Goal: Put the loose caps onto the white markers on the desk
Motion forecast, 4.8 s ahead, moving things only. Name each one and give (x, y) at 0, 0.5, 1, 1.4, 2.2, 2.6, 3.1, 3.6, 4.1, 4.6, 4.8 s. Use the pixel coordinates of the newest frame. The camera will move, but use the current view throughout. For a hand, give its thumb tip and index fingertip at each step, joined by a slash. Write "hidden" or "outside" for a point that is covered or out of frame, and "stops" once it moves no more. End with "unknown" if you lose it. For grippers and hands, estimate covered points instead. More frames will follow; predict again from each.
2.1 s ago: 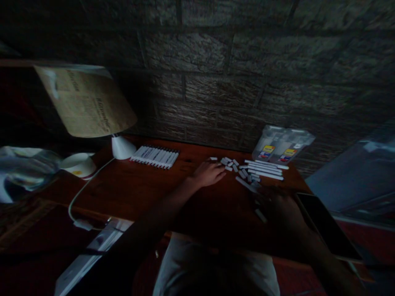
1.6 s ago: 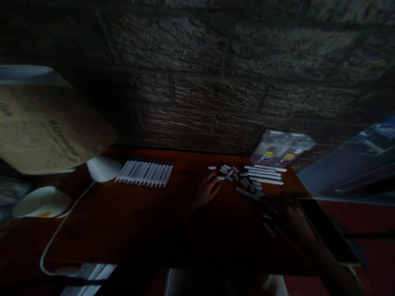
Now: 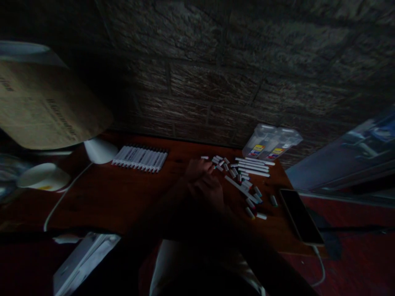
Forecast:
white marker with pink end: (241, 189) (241, 189) (241, 189) (241, 189) (241, 189) (226, 177) (214, 174) (214, 173) (219, 166) (216, 168) (218, 170)
left hand: (213, 167)/(209, 169) (207, 163)/(208, 158) (209, 165)/(210, 161) (216, 170)/(218, 167) (225, 183)/(227, 179) (218, 175)/(221, 171) (213, 177)/(214, 174) (212, 173)/(209, 173) (212, 167)/(212, 160) (212, 170)/(209, 164) (212, 171)/(210, 164)
right hand: (190, 184)/(193, 188) (254, 195)/(251, 193) (273, 204)/(268, 205) (259, 201)/(252, 196) (257, 197)/(246, 192) (239, 182)/(229, 177) (226, 179)/(217, 170) (220, 179)/(214, 169) (223, 169)/(221, 163) unknown

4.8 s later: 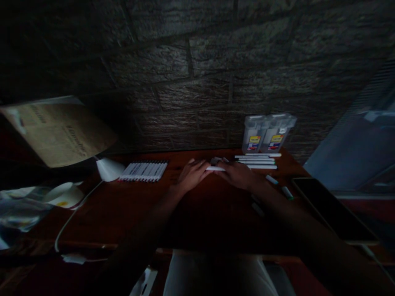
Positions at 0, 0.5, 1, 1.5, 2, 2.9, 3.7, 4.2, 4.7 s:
white marker with pink end: (215, 169) (209, 165) (212, 168) (213, 169) (216, 169) (218, 170) (183, 168) (180, 175) (186, 171)
right hand: (217, 173)/(216, 167) (226, 170)/(223, 157) (229, 170)/(222, 160) (232, 171)/(222, 161) (228, 172)/(223, 160) (220, 175)/(216, 171) (185, 171)/(191, 180) (177, 178)/(184, 188) (185, 175)/(191, 184)

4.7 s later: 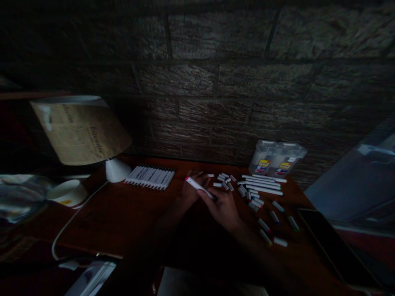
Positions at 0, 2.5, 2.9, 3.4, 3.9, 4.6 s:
white marker with pink end: (200, 187) (222, 190) stops
smartphone with charging cable: (333, 248) (326, 238) (332, 244) (335, 245) (339, 251) (336, 247)
right hand: (199, 192)/(202, 201) (324, 246)/(333, 241) (344, 254)/(334, 243) (361, 248)/(344, 246) (353, 252)/(345, 250) (337, 235)/(328, 235)

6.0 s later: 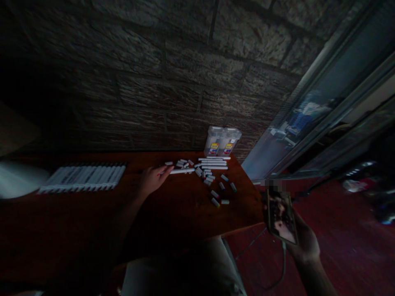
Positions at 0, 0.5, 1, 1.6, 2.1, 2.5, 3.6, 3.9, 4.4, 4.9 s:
white marker with pink end: (181, 171) (180, 167) (178, 167) (180, 168) (182, 167) (182, 166) (184, 174) (162, 172) (167, 172) (170, 170)
smartphone with charging cable: (281, 215) (272, 204) (265, 202) (257, 199) stops
white marker cap: hidden hidden hidden (190, 169) (196, 165) (196, 165) (197, 173) (196, 170) hidden hidden
left hand: (172, 169)/(172, 168) (170, 167)/(169, 167) (172, 169)/(171, 166) (172, 168)/(169, 158) (175, 172)/(175, 166) (173, 169)/(173, 165) (184, 178)/(183, 172) (176, 172)/(174, 166) (173, 174)/(180, 167) (175, 173)/(174, 165)
right hand: (285, 211)/(266, 202) (273, 194)/(261, 202) unknown

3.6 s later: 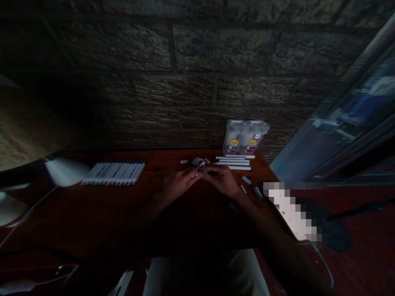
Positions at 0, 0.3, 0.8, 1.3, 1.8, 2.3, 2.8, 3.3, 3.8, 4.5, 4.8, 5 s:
white marker with pink end: (199, 173) (177, 170) (181, 170) (185, 168) (183, 167) (176, 163) stops
left hand: (198, 177)/(198, 171) (191, 171)/(189, 164) (187, 172)/(195, 165) (190, 171)/(189, 163) (187, 169)/(188, 164) (178, 164)/(179, 161) (182, 166)/(183, 162) stops
right hand: (199, 175)/(197, 173) (208, 173)/(205, 169) (195, 181)/(195, 171) (214, 162)/(213, 158) (211, 171)/(208, 171) (212, 174)/(209, 174) (212, 174)/(209, 174) (229, 175)/(228, 173) (286, 199)/(280, 195) (292, 205)/(287, 198) (299, 213)/(294, 207) (304, 218)/(300, 213)

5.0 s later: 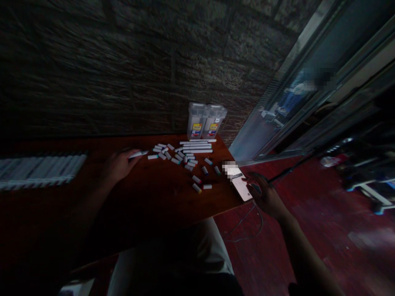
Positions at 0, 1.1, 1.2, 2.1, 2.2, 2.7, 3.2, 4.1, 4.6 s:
right hand: (248, 185)/(246, 182) (258, 190)/(254, 187) (255, 189)/(251, 185) (254, 194)/(249, 190) (258, 195)/(252, 191) (259, 197)/(254, 194) (253, 196)/(248, 190) (255, 193)/(253, 186) (246, 189)/(246, 180)

